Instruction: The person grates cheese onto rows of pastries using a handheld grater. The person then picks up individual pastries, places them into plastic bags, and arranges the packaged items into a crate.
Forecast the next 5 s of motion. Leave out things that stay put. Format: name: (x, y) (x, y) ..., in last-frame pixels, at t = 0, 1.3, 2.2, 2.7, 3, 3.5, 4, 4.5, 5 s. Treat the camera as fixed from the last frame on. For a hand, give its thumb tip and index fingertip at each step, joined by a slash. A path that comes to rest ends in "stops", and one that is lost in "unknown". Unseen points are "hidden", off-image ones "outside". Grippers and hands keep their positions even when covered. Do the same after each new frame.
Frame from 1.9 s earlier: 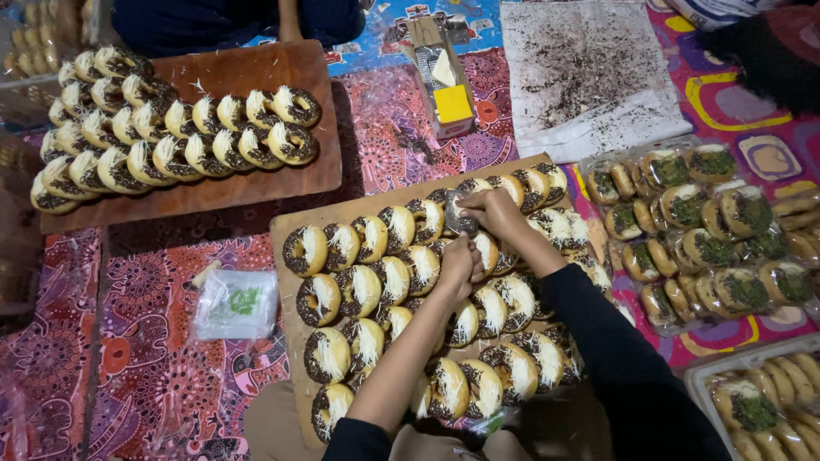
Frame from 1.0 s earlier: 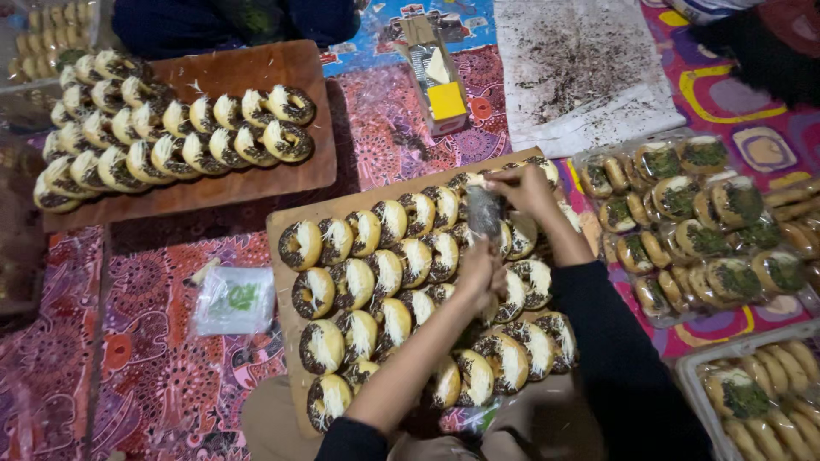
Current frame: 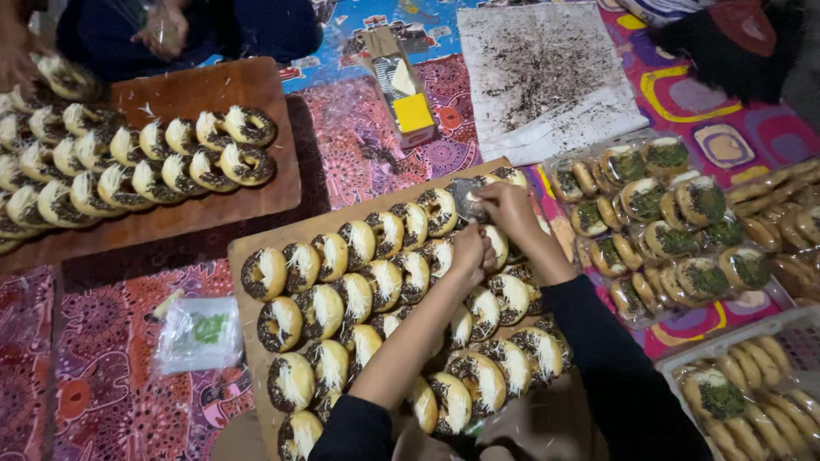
metal handheld grater: (469, 200) (454, 247) (417, 236) (417, 234) (415, 231) (415, 232) (466, 207) (470, 203) (448, 198)
small cheese stub: (474, 196) (465, 237) (419, 218) (418, 218) hidden hidden hidden hidden hidden
left hand: (473, 217)/(482, 235) (449, 272)/(457, 295) (418, 257)/(430, 276) (422, 258)/(431, 276) (421, 257)/(432, 275) (422, 258)/(430, 277) (471, 228)/(479, 244) (473, 225)/(480, 241) (450, 221)/(461, 240)
right hand: (481, 201)/(479, 191) (468, 230)/(463, 216) (424, 217)/(419, 210) (428, 219)/(420, 213) (420, 228)/(420, 221) (420, 215)/(420, 211) (474, 197)/(475, 192) (472, 197)/(473, 189) (463, 189)/(452, 182)

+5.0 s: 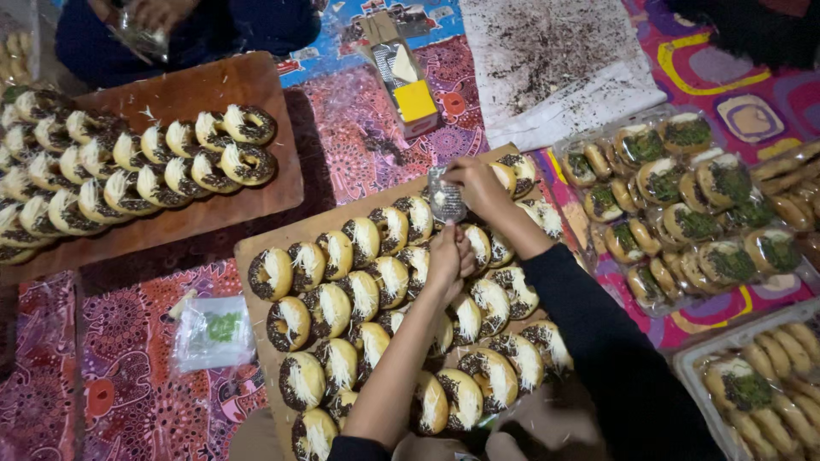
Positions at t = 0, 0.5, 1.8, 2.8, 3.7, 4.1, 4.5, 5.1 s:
metal handheld grater: (446, 196) (447, 210) (485, 194) (492, 189) (497, 196) (398, 271) (170, 431) outside
long stick of cheese: (182, 303) (182, 303) (182, 303) (182, 303) (182, 303) (182, 303) (182, 303) (102, 319)
left hand: (449, 219)/(460, 239) (449, 232)/(459, 249) (483, 220)/(492, 238) (494, 210)/(502, 227) (508, 216)/(519, 231) (400, 301)/(415, 326) outside outside
right hand: (462, 185)/(450, 179) (455, 198)/(449, 193) (497, 172)/(497, 160) (497, 179)/(494, 170) (504, 180)/(506, 175) (420, 239)/(410, 231) (140, 333)/(142, 325) (82, 312)/(86, 316)

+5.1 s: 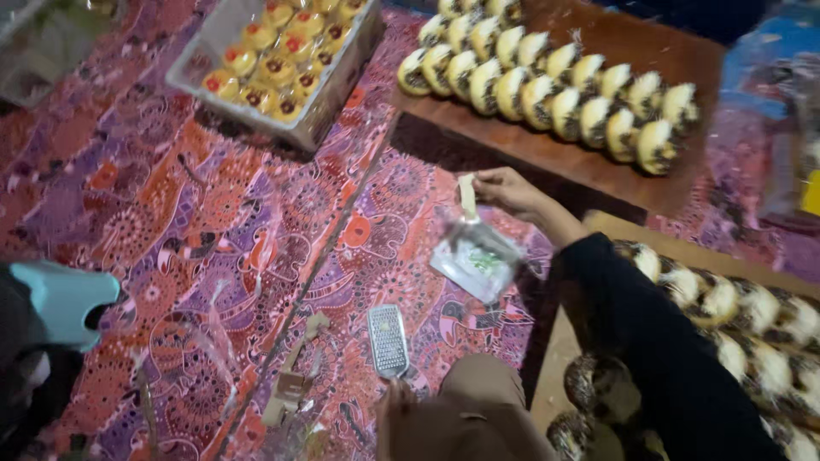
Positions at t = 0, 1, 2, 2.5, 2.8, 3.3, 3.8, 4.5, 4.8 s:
metal handheld grater: (387, 341) (792, 331) outside outside outside outside outside outside outside
long stick of cheese: (468, 195) outside outside outside outside outside outside outside outside
left hand: (397, 378)/(411, 391) (733, 379)/(715, 400) outside outside outside outside outside outside outside
right hand: (473, 182)/(461, 184) outside outside outside outside outside outside outside outside

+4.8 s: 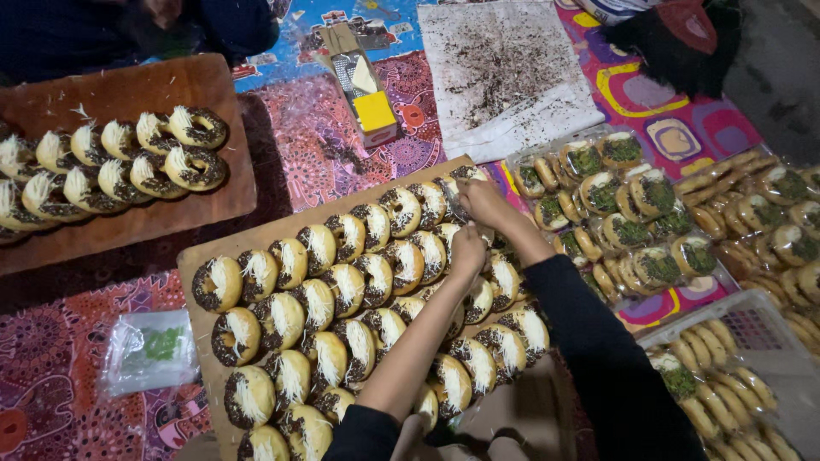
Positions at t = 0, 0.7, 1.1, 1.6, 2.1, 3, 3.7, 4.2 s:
metal handheld grater: (454, 200) (440, 213) (429, 239) (412, 238) (372, 234) (371, 231) (444, 409) hidden
long stick of cheese: (461, 196) (440, 200) (431, 184) (408, 209) (409, 196) (411, 167) hidden hidden
left hand: (475, 226)/(489, 233) (455, 233)/(466, 245) (438, 264)/(453, 276) (425, 259)/(435, 275) (393, 256)/(406, 269) (379, 272)/(395, 292) outside outside
right hand: (461, 195)/(458, 187) (447, 211)/(451, 201) (434, 190)/(440, 193) (413, 210)/(417, 209) (385, 229)/(389, 233) (480, 127)/(483, 100) (455, 437)/(450, 415) outside/(615, 454)

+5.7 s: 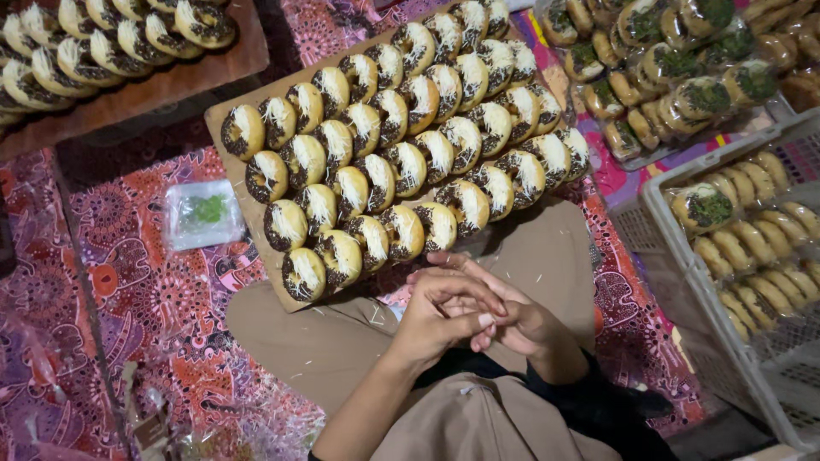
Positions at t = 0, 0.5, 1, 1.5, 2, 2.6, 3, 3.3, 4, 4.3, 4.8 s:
stack of clear plastic bags with green logo: hidden hidden hidden hidden hidden hidden (465, 272) (478, 282) (492, 282) (483, 293) (489, 289)
left hand: (489, 317)/(493, 308) (417, 367)/(417, 323) outside outside outside outside (425, 294)/(415, 284) (431, 281)/(421, 267) (296, 379)/(297, 378) (303, 374)/(299, 372) (290, 379)/(279, 372)
right hand: (501, 316)/(438, 255) (447, 326)/(407, 291) (469, 304)/(455, 292) (454, 304)/(442, 292) (421, 336)/(408, 327) (438, 358)/(420, 346) (469, 281)/(466, 272) (481, 265)/(483, 241) (482, 268)/(481, 246) (487, 284)/(483, 272) (477, 275)/(488, 264)

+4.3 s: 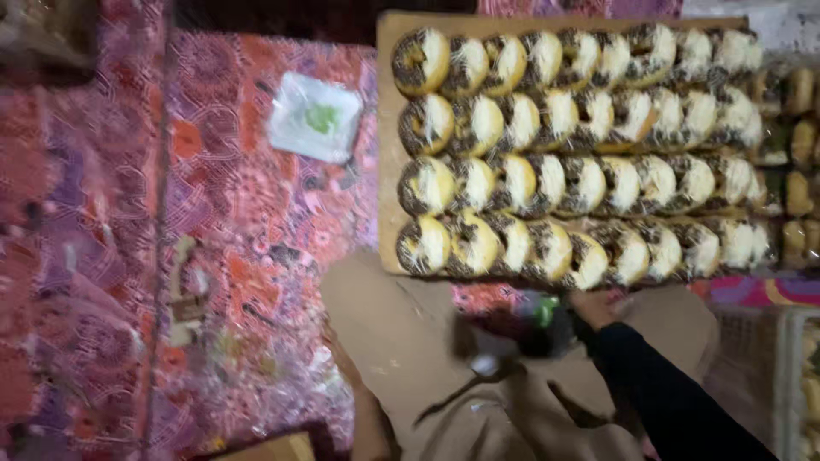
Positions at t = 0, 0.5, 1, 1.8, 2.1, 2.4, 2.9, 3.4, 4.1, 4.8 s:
stack of clear plastic bags with green logo: (545, 311) (558, 319) (381, 422) outside (251, 406) (520, 390) (574, 303) stops
single clear plastic bag with green logo: hidden hidden hidden hidden hidden hidden hidden (545, 269) (606, 341) (349, 303)
chocolate and cheese donut: (423, 245) (423, 245) (423, 245) (423, 245) (423, 245) (423, 245) (423, 245) (423, 245) (423, 245) (433, 219)
left hand: (362, 322)/(356, 317) (348, 322)/(337, 309) (145, 403)/(149, 379) (364, 422)/(354, 403) (320, 413)/(298, 405) (470, 358)/(457, 340) (536, 301)/(514, 275) (356, 300)/(336, 294) (628, 427)/(636, 406) (305, 318)/(325, 290)
right hand: (571, 312)/(571, 297) (569, 300)/(583, 294) (420, 412)/(416, 395) outside/(413, 402) outside/(534, 418) (582, 395)/(579, 364) (575, 293)/(607, 266) (553, 269)/(552, 265) (581, 365)/(595, 333) (427, 259)/(444, 197)

